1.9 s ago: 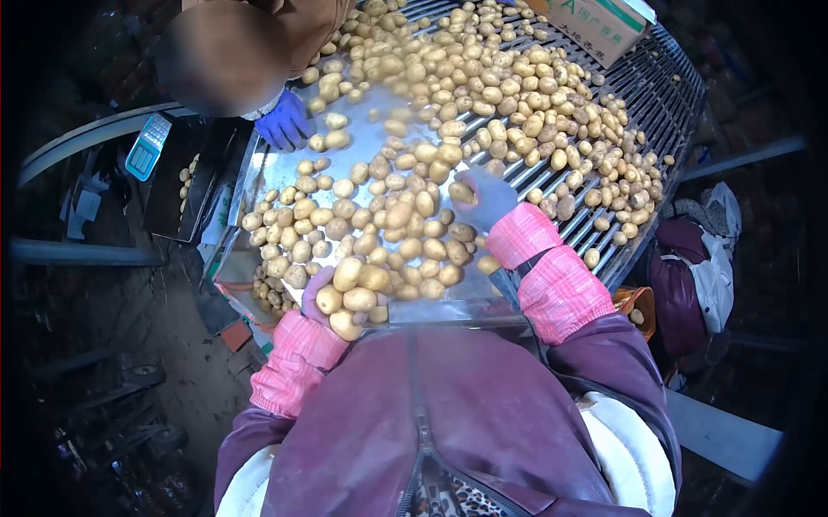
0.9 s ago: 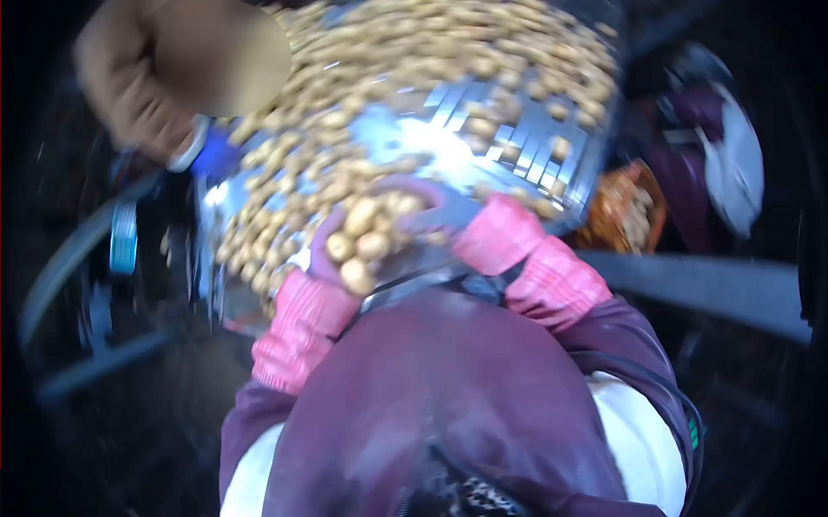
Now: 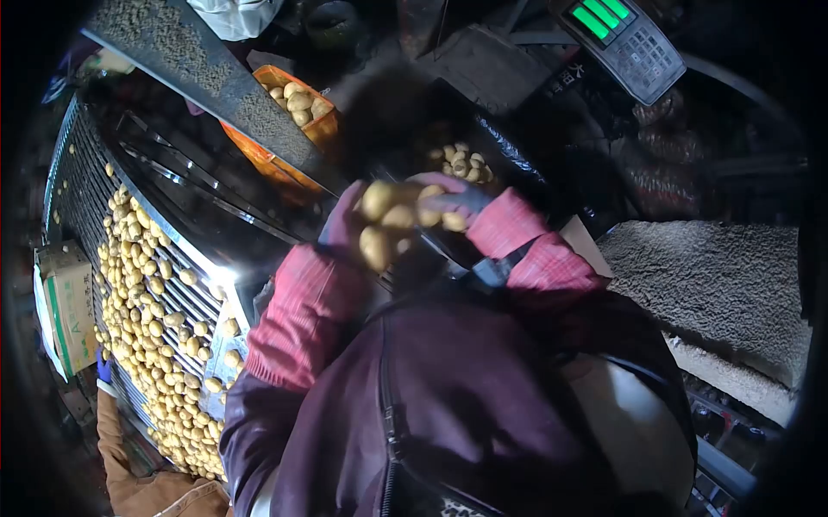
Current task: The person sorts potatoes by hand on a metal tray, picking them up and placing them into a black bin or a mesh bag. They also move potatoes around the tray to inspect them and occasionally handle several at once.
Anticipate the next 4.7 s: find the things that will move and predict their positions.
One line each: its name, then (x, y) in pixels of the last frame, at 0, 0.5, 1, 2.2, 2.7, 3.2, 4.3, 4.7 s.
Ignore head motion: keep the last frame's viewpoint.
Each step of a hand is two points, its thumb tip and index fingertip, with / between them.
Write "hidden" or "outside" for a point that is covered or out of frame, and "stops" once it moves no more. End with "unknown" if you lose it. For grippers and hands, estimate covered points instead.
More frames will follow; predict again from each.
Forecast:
handful of yellow potatoes: (395, 220) (465, 173) hidden hidden hidden hidden hidden hidden
handful of yellow potatoes: hidden hidden hidden hidden hidden hidden (262, 458) (300, 474)
left hand: (373, 196)/(383, 189) (341, 239)/(366, 238) (273, 390)/(271, 378) (263, 420)/(243, 415) (299, 452)/(281, 452) (303, 458)/(302, 447) (278, 477)/(271, 459) (289, 478)/(285, 467)
right hand: (423, 204)/(408, 184) (458, 216)/(454, 218) (260, 326)/(246, 322) (237, 362)/(217, 353) (232, 364)/(214, 361) (219, 394)/(209, 393) (259, 462)/(259, 457) (262, 453)/(262, 463)

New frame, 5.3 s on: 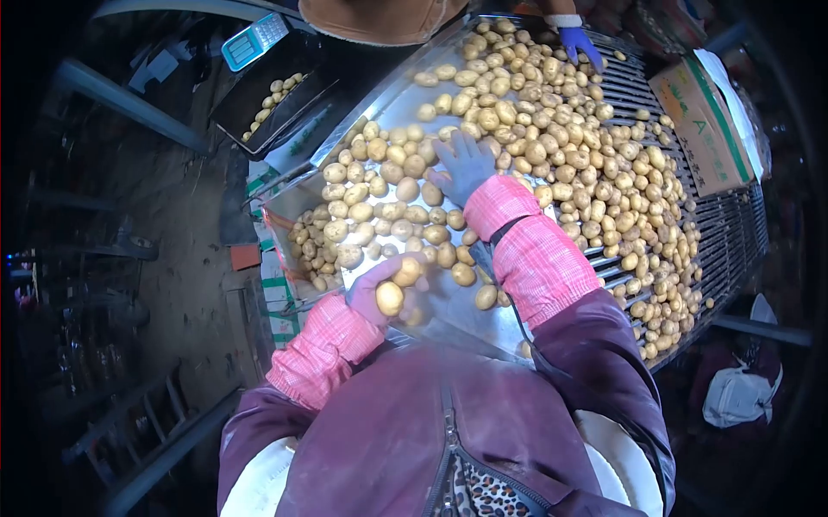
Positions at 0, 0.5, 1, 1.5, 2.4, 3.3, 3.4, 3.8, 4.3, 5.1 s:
handful of yellow potatoes: (397, 286) (399, 287) (409, 297) (424, 314) (423, 312) (468, 280) (473, 279) (462, 285) (461, 291) (457, 292)
yellow potato: hidden hidden (549, 247) (535, 430) hidden hidden hidden hidden hidden hidden
brownish potato: hidden hidden hidden hidden (613, 299) (562, 282) (522, 289) (472, 291) (471, 299) (468, 302)
left hand: (393, 262)/(419, 260) (397, 264)/(424, 263) (411, 272)/(431, 278) (438, 292)/(452, 303) (433, 288)/(448, 300) (471, 241)/(501, 260) (479, 240)/(509, 258) (455, 240)/(482, 268) (461, 246)/(489, 268) (460, 250)/(485, 268)
right hand: (434, 172)/(436, 140) (446, 170)/(442, 146) (556, 241)/(552, 223) (544, 421)/(540, 417) (609, 299)/(619, 295) (580, 281)/(563, 261) (553, 285)/(545, 260) (573, 184)/(595, 170) (523, 238)/(538, 202) (581, 239)/(598, 221)

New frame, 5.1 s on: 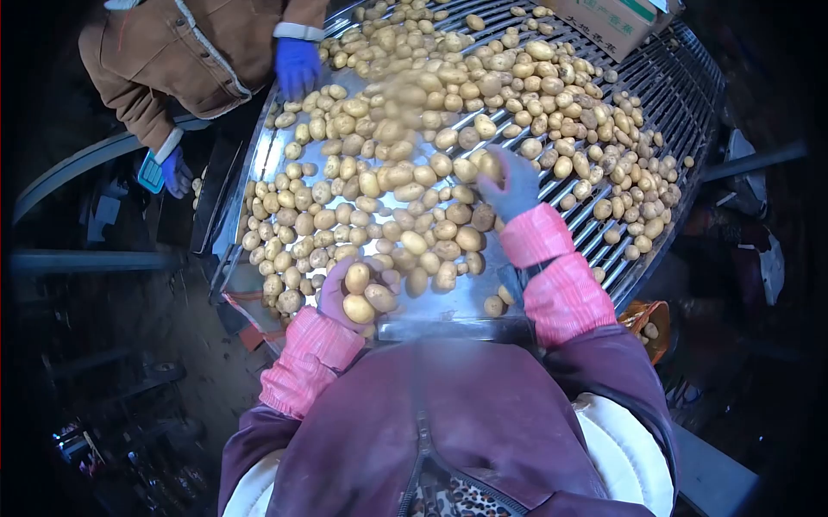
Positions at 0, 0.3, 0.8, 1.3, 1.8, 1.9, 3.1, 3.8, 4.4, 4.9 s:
handful of yellow potatoes: (365, 295) (364, 287) (382, 290) (396, 288) (381, 290) (379, 288) (393, 302) (526, 421) (568, 497) hidden
brownish potato: (380, 299) (372, 295) (393, 299) (402, 308) (391, 307) (388, 304) (398, 320) (513, 426) hidden hidden
yellow potato: (489, 168) (380, 269) (398, 273) (415, 284) (399, 282) (396, 280) (413, 298) (529, 422) hidden hidden
small handful of potatoes: hidden hidden hidden (562, 163) (545, 161) (513, 151) (499, 250) (554, 443) (536, 478) hidden
left hand: (347, 257)/(382, 260) (338, 254)/(377, 245) (359, 250)/(398, 240) (383, 246)/(428, 249) (379, 253)/(413, 247) (372, 255)/(412, 243) (380, 259)/(422, 272) (546, 397)/(542, 415) (576, 475)/(564, 475) (484, 413)/(489, 410)
right hand: (478, 178)/(487, 150) (431, 185)/(417, 156) (393, 252)/(380, 218) (569, 164)/(575, 138) (530, 167)/(536, 151) (512, 151)/(521, 138) (528, 234)/(488, 225) (574, 455)/(569, 438) (541, 494)/(541, 492) (540, 394)/(546, 377)

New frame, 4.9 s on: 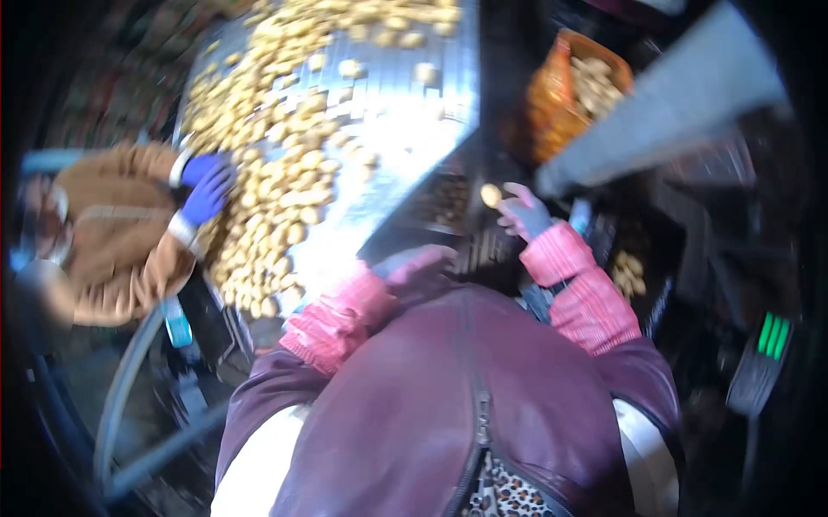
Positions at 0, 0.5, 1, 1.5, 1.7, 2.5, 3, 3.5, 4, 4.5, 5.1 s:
yellow potato: (492, 195) (385, 144) (389, 142) (385, 141) (387, 141) (259, 273) (249, 290) (266, 311) (275, 335) (285, 342) (298, 265)
handful of yellow potatoes: hidden hidden hidden hidden hidden hidden (244, 280) (259, 302) (268, 327) (278, 333) (297, 251)
yellow potato: hidden hidden hidden hidden hidden hidden hidden hidden (243, 183) (258, 190) (426, 190)
left hand: (434, 261)/(451, 258) (337, 248)/(333, 226) (296, 192)/(275, 172) (323, 175)/(318, 164) (313, 200)/(311, 190) (242, 254)/(251, 234) (238, 271)/(243, 257) (243, 296)/(253, 280) (249, 323)/(258, 311) (257, 328)/(268, 314) (285, 231)/(303, 228)
right hand: (503, 203)/(504, 186) (385, 148)/(378, 131) (389, 148)/(388, 128) (385, 146)/(386, 128) (388, 147)/(387, 130) (258, 203)/(254, 195) (258, 180)/(241, 177) (285, 175)/(264, 169) (291, 226)/(268, 213) (262, 201)/(258, 192) (436, 180)/(434, 189)

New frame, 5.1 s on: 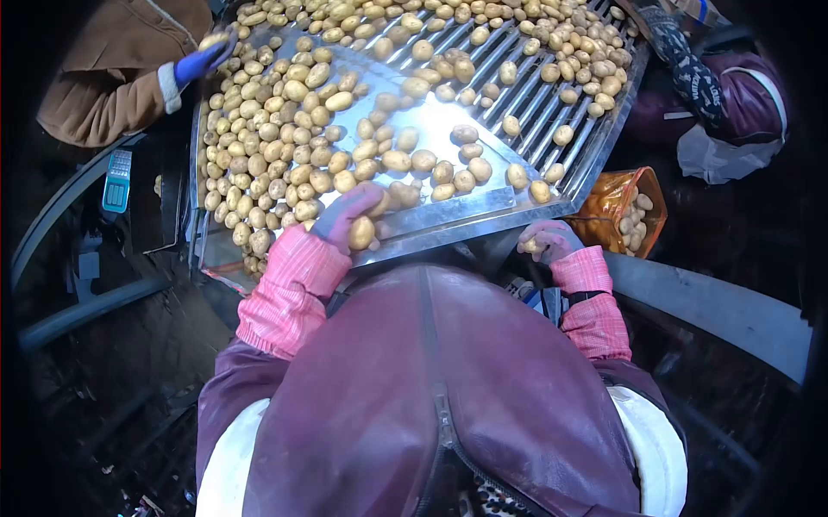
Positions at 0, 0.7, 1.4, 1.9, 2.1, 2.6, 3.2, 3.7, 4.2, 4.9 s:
yellow potato: (361, 233) (336, 238) (342, 250) (328, 228) (327, 210) (326, 205) (294, 223) (293, 235) (295, 235) hidden
handful of yellow potatoes: (369, 217) (335, 220) (346, 230) (328, 213) (324, 201) (334, 199) (318, 218) (317, 229) (313, 222) hidden
yellow potato: hidden hidden hidden (443, 91) (355, 151) hidden hidden hidden hidden hidden
left hand: (372, 189)/(385, 194) (329, 192)/(337, 193) (344, 209)/(351, 208) (308, 178)/(338, 182) (292, 166)/(333, 162) (298, 161)/(337, 159) (256, 189)/(295, 168) (259, 204)/(290, 186) (260, 201)/(289, 192) (499, 234)/(517, 209)
right hand: (537, 239)/(523, 241) (522, 203)/(522, 201) (461, 85)/(451, 53) (456, 94)/(436, 76) (395, 140)/(375, 121) (378, 120)/(356, 112) (308, 125)/(291, 114) (299, 89)/(292, 82) (343, 169)/(323, 155) (451, 201)/(449, 170)

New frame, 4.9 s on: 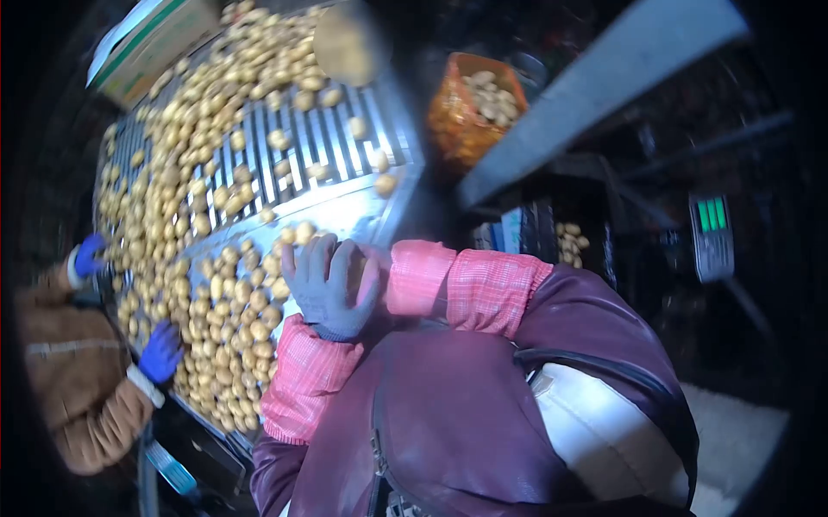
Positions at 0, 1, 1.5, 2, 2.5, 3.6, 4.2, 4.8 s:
yellow potato: hidden hidden hidden hidden hidden (564, 274) (594, 267) hidden
left hand: (365, 267)/(350, 243) (564, 284)/(587, 255) (398, 231)/(402, 193) (402, 237)/(406, 194) (398, 237)/(407, 196) (395, 235)/(402, 196) (401, 238)/(406, 198) (428, 266)/(406, 224)
right hand: (320, 283)/(303, 261) (612, 294)/(593, 290) (562, 264)/(560, 261) (566, 229)/(570, 217) (577, 281)/(578, 276) (567, 289)/(560, 283) (593, 253)/(586, 252) (443, 207)/(432, 192)

